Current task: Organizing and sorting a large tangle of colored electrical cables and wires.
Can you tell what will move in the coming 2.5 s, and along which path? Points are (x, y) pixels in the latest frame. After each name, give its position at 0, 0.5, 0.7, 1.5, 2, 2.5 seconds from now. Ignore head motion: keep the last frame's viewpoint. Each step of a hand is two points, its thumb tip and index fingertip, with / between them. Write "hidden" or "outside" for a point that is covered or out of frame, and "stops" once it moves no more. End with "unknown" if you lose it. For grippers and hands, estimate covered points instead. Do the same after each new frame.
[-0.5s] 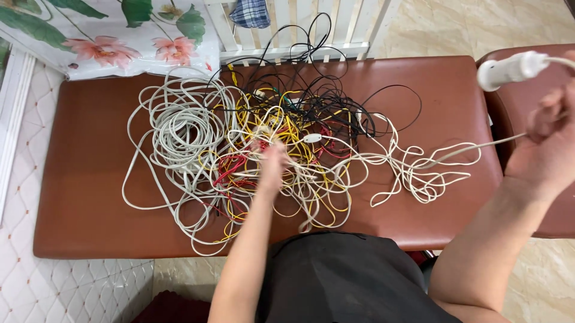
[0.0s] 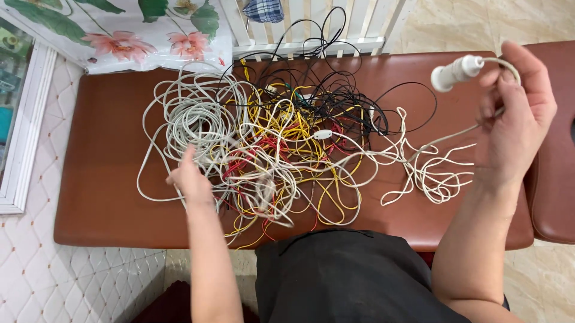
white cord with lamp socket: (402, 160) (405, 166) (405, 142) (385, 174) (391, 197) (392, 169)
left hand: (192, 148)/(173, 174) (364, 181)/(366, 174) (279, 146)/(279, 141) (293, 139)/(297, 141) (441, 113)/(459, 112) (332, 156)/(327, 147)
right hand: (507, 74)/(504, 51) outside outside (411, 171)/(406, 171) (400, 187)/(399, 163) outside/(560, 151)

